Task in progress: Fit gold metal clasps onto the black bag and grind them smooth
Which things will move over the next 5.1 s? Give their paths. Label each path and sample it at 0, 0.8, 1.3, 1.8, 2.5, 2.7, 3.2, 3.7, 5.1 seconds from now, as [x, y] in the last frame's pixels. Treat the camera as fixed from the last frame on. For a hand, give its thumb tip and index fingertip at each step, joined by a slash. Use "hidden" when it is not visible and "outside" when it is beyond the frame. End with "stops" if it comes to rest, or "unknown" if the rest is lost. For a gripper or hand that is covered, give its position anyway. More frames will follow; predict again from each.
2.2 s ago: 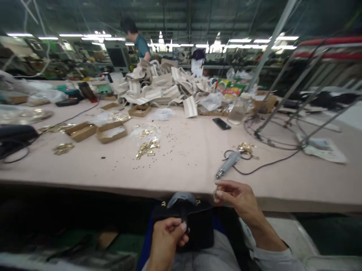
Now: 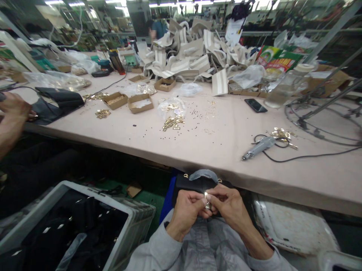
black handbag: [201, 193] [207, 191] [209, 192] [208, 190] [203, 194] stops
gold metal clasp: [207, 201] [211, 207] [215, 209] [213, 205] [212, 186] [213, 187] [213, 187] [212, 188] hidden
left hand: [212, 200]/[213, 204] [214, 200]/[209, 208] [216, 201]/[215, 203] [215, 196]/[210, 199] [213, 187]/[213, 187] [213, 188]/[214, 190] [213, 190]/[216, 195] [212, 189]/[215, 195] [210, 187]/[212, 194]
right hand: [206, 194]/[205, 196] [210, 198]/[211, 200] [214, 198]/[214, 200] [222, 206]/[210, 201] [214, 186]/[216, 197] [216, 188]/[216, 198] [216, 190]/[220, 200] [215, 184]/[216, 201] [212, 182]/[216, 200]

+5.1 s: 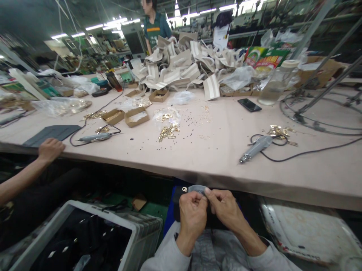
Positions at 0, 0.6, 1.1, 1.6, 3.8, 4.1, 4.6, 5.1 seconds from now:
black handbag: [201, 208] [201, 208] [204, 208] [204, 210] [194, 188] [203, 206] [205, 202] [205, 202]
gold metal clasp: hidden [207, 197] [208, 199] [205, 195] hidden [198, 177] [202, 177] [201, 180]
gold clasp backing plate: hidden hidden hidden hidden [202, 163] [201, 175] [204, 177] [202, 180]
left hand: [206, 197]/[208, 205] [206, 198]/[209, 206] [208, 208]/[211, 202] [205, 203]/[205, 198] [194, 177]/[191, 177] [196, 182]/[197, 181] [202, 179]/[202, 180] [201, 179]/[204, 181]
right hand: [207, 191]/[214, 210] [210, 198]/[213, 212] [211, 196]/[214, 208] [207, 201]/[210, 204] [199, 164]/[202, 162] [201, 172]/[199, 169] [204, 171]/[203, 174] [202, 172]/[202, 176]

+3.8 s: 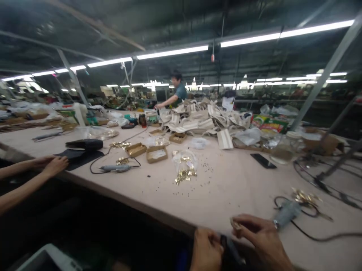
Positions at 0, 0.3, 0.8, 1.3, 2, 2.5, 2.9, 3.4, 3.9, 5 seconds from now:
black handbag: [226, 260] outside outside outside outside outside outside outside outside outside
gold metal clasp: hidden [228, 243] [232, 245] [232, 249] [234, 246] [233, 246] [233, 246] [233, 250] [232, 255] [234, 253]
gold clasp backing plate: [235, 224] [235, 241] [237, 245] [234, 250] [234, 246] [234, 247] [234, 247] [234, 251] [232, 255] hidden
left hand: [224, 242]/[220, 241] [226, 250]/[226, 249] [234, 247]/[233, 248] [233, 247]/[236, 251] [233, 258]/[232, 244] [233, 256]/[233, 246] [234, 258]/[233, 246] [231, 253]/[242, 264] [231, 258]/[231, 258] [234, 253]/[235, 259]
right hand: [233, 225]/[233, 222] [235, 237]/[230, 232] [237, 235]/[234, 240] [233, 236]/[232, 242] [236, 241]/[231, 243] [239, 246]/[231, 244] [236, 242]/[231, 243] [234, 244]/[229, 244] [234, 252]/[228, 246] [233, 240]/[230, 249]

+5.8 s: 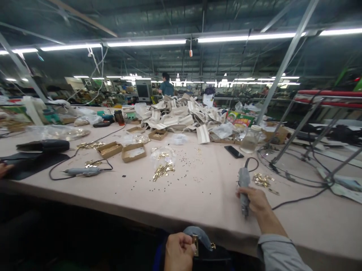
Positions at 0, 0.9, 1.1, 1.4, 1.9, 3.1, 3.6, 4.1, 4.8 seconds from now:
black handbag: [203, 254] [200, 246] [199, 244] [199, 243] [199, 245] outside outside outside outside
gold metal clasp: [195, 245] [194, 240] [194, 239] [194, 238] [194, 238] [197, 244] [197, 244] [198, 246] [200, 251]
gold clasp backing plate: [195, 245] [194, 240] [194, 239] [194, 238] [194, 238] [197, 244] [197, 244] [198, 246] [200, 251]
grey corded rotary tool: [244, 188] [228, 175] [227, 175] [226, 174] [226, 174] [227, 208] [226, 209] [230, 212] [217, 224]
right hand: [236, 184]/[242, 184] [223, 168]/[226, 170] [223, 169]/[226, 169] [222, 168]/[226, 169] [221, 168]/[225, 169] [218, 197]/[223, 199] [217, 198]/[221, 199] [214, 203]/[220, 202] [197, 226]/[202, 230]

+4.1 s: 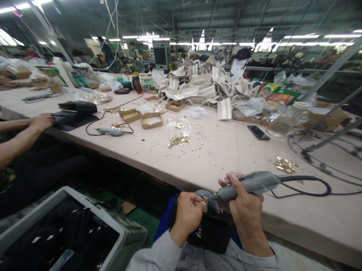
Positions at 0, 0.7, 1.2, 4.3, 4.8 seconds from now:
black handbag: [205, 228] [207, 233] [209, 221] hidden hidden
gold metal clasp: [205, 205] [207, 209] [208, 213] hidden hidden
grey corded rotary tool: [248, 186] [234, 193] [223, 192] [246, 150] [246, 150]
left hand: [202, 204]/[205, 205] [205, 208]/[207, 211] [206, 210]/[208, 213] unknown
right hand: [230, 175]/[236, 176] [210, 190]/[215, 195] [202, 205]/[210, 203] [244, 148]/[247, 147] [244, 147]/[247, 146]

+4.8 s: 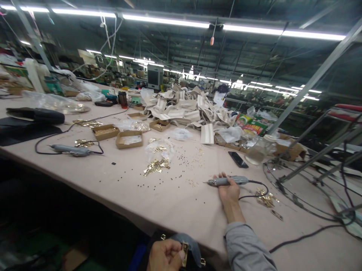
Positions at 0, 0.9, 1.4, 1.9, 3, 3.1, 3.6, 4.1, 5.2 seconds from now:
black handbag: hidden [183, 259] outside outside outside outside outside outside outside
grey corded rotary tool: [228, 181] [229, 182] [237, 190] [231, 232] [226, 233] [226, 233] [228, 238] [226, 235] [223, 239]
right hand: [226, 178]/[229, 176] [227, 178]/[230, 177] [236, 188]/[237, 185] [228, 228]/[228, 220] [220, 229]/[222, 220] [219, 231]/[222, 220] [218, 235]/[223, 223] [219, 232]/[222, 222] [222, 239]/[221, 225]

